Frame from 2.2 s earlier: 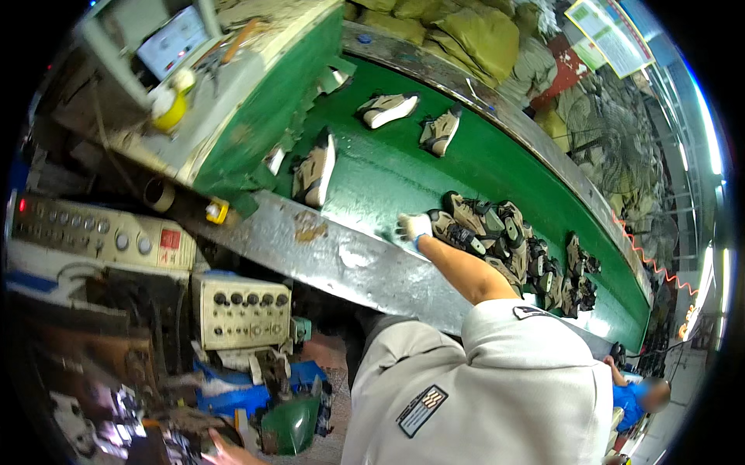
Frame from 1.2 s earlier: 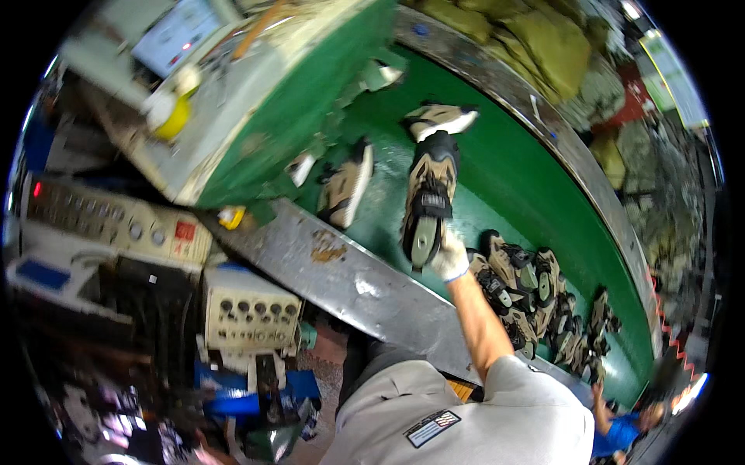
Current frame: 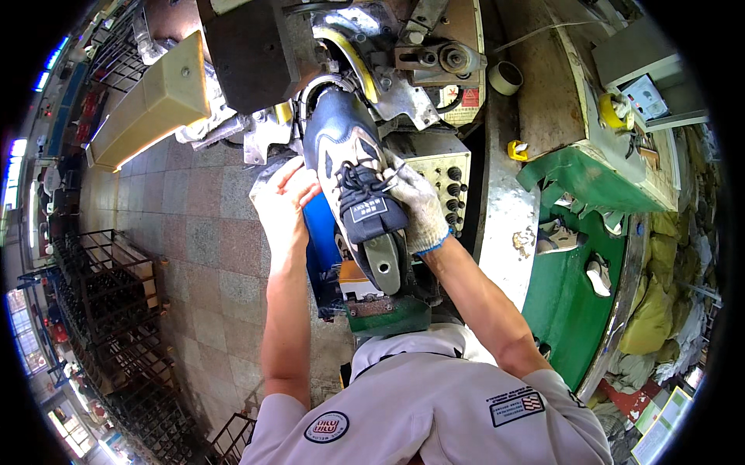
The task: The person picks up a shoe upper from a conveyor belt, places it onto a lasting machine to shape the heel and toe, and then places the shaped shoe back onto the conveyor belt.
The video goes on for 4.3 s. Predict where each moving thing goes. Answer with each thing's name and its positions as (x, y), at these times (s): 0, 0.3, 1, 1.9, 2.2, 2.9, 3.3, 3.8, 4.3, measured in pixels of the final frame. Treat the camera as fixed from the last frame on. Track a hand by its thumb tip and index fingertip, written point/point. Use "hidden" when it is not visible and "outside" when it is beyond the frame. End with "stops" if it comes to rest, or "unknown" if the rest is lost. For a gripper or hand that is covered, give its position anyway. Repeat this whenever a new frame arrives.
tan and black shoe: (355, 186) (343, 169) (340, 171) (340, 189) (340, 189) (340, 189) (340, 189) (327, 173) (408, 256)
tan and black shoe: hidden hidden hidden hidden (349, 236) (290, 295) (470, 285) (540, 333) (529, 352)
left hand: (310, 173)/(301, 160) (310, 168)/(315, 158) (316, 173)/(341, 182) (308, 189)/(327, 184) (352, 258)/(339, 248) (303, 305)/(280, 285) (307, 261)/(267, 235) (356, 197)/(332, 185) (372, 313)/(399, 252)
right hand: (388, 173)/(377, 154) (371, 154)/(364, 142) (376, 160)/(358, 165) (398, 161)/(389, 160) (478, 229)/(467, 220) (445, 262)/(438, 227) (497, 257)/(474, 231) (555, 308)/(543, 302) (541, 261)/(494, 223)

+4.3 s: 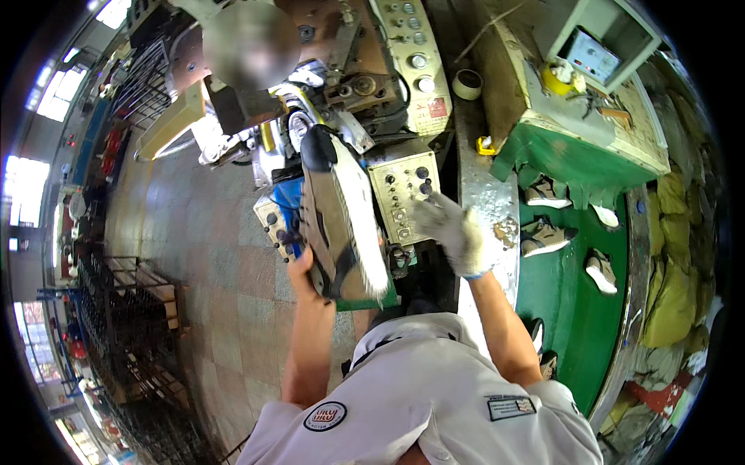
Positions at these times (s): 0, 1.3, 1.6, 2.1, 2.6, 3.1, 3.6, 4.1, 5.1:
tan and black shoe: (341, 215) (493, 292) (529, 347) (550, 353) (550, 353) hidden hidden hidden hidden
tan and black shoe: (546, 237) (546, 237) (546, 237) (540, 239) (438, 206) (314, 190) (303, 170) (302, 167) (307, 173)
left hand: (309, 254)/(338, 216) (531, 255)/(528, 253) (489, 265)/(483, 259) (441, 273)/(439, 271) (400, 177)/(401, 173) (284, 189)/(280, 182) (295, 180)/(311, 179) (289, 178)/(307, 179) (298, 181)/(316, 177)
right hand: (471, 209)/(431, 192) (534, 278)/(531, 244) (556, 307)/(556, 311) (530, 237)/(533, 241) (466, 208)/(440, 201) (344, 175)/(331, 169) (327, 156)/(322, 152) (329, 163)/(318, 169) (331, 159)/(327, 172)

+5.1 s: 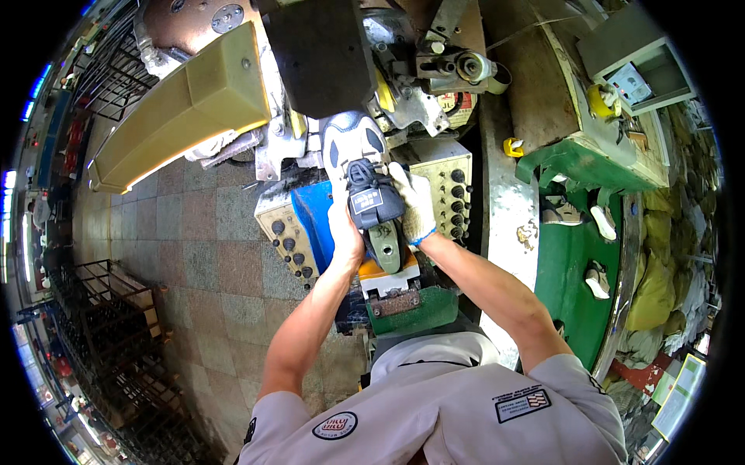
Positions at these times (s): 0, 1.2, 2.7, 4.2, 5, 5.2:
tan and black shoe: (596, 280) (596, 280) (412, 222) (356, 186) (363, 188) (367, 206)
left hand: (340, 190)/(362, 185) (299, 195)/(291, 186) (376, 189)/(377, 188) (323, 181)/(349, 191) (332, 183)/(360, 180) (356, 241)/(344, 226)
right hand: (391, 167)/(379, 181) (570, 293)/(561, 296) (454, 214)/(427, 195) (384, 171)/(372, 175) (395, 161)/(384, 174) (447, 179)/(432, 175)

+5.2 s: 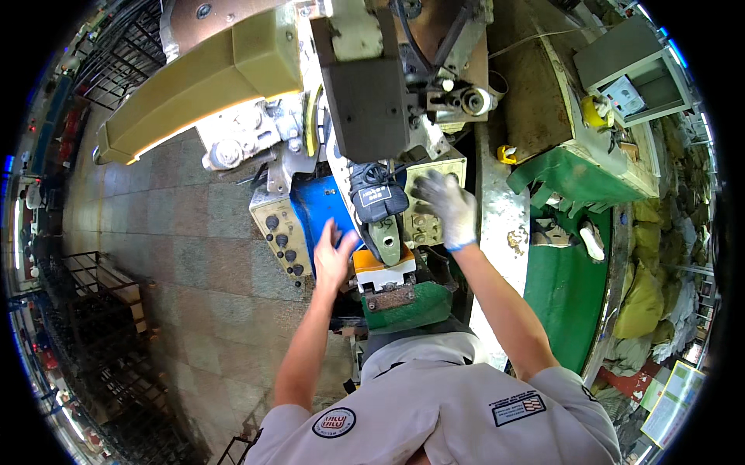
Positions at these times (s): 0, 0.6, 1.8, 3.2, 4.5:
tan and black shoe: hidden (360, 255) (512, 299) (528, 312) (533, 325)
tan and black shoe: (552, 235) (552, 235) (552, 235) (552, 235) (488, 241)
left hand: (353, 236)/(341, 222) (361, 264)/(359, 246) (551, 290)/(541, 266) (582, 291)/(570, 293) (490, 196)/(482, 190)
right hand: (447, 178)/(431, 174) (469, 217)/(456, 208) (569, 279)/(547, 253) (574, 308)/(566, 277) (525, 245)/(505, 236)

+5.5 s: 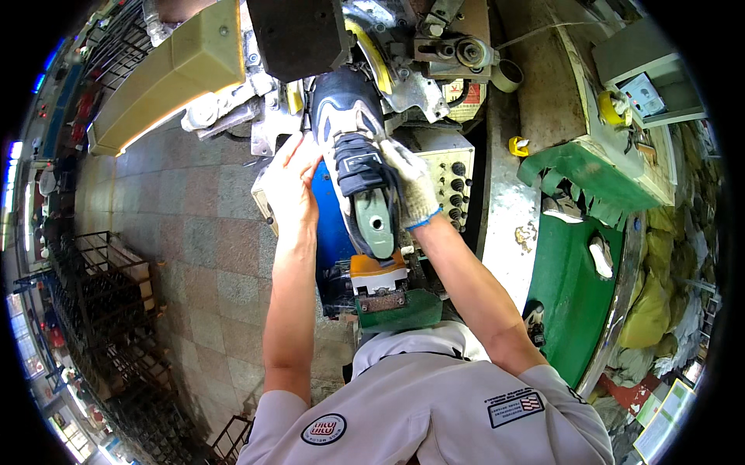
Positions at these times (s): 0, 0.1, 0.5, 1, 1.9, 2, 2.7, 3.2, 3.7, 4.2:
tan and black shoe: hidden hidden hidden hidden (363, 244) (368, 242) (317, 285) (478, 284) (548, 303) (555, 299)
tan and black shoe: (355, 160) (351, 162) (352, 160) (350, 164) (347, 179) stops
left hand: (303, 154)/(301, 139) (313, 158)/(316, 147) (322, 170)/(348, 167) (325, 167)/(348, 162) (368, 263)/(345, 250) (374, 266)/(359, 251) (307, 317)/(297, 289) (436, 278)/(428, 256) (587, 266)/(578, 269) (606, 258)/(597, 271)
right hand: (385, 147)/(370, 142) (378, 148)/(365, 144) (380, 147)/(367, 150) (378, 149)/(365, 152) (487, 219)/(468, 205) (500, 232)/(482, 218) (470, 239)/(455, 218) (532, 257)/(493, 227) (581, 285)/(574, 264) (592, 294)/(583, 268)

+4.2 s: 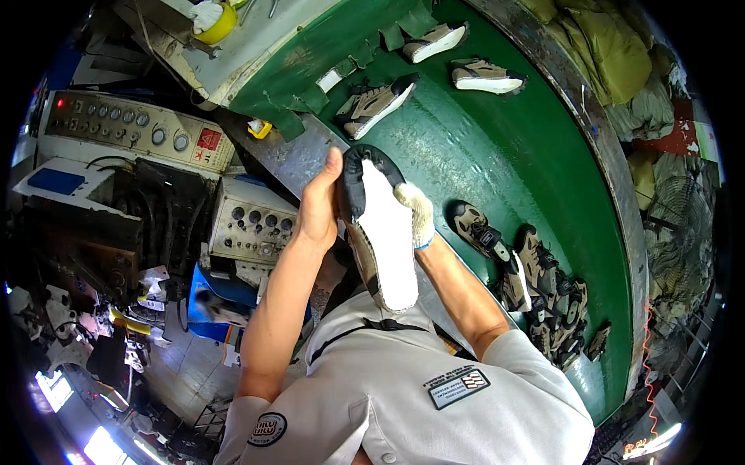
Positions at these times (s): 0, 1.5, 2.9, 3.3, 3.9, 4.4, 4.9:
tan and black shoe: (380, 227) (463, 196) stops
tan and black shoe: (376, 107) (285, 206) (169, 327) (168, 325) (172, 324) (172, 329) (171, 332)
left hand: (337, 152)/(368, 162) (223, 268)/(228, 257) (169, 328)/(166, 320) (174, 328)/(177, 312) (179, 322)/(184, 309) (178, 321)/(184, 309) (275, 315)/(261, 310)
right hand: (396, 188)/(364, 169) (310, 195)/(291, 195) (168, 304)/(168, 297) (170, 301)/(172, 296) (176, 297)/(182, 297) (172, 298)/(176, 301) (218, 265)/(220, 262)

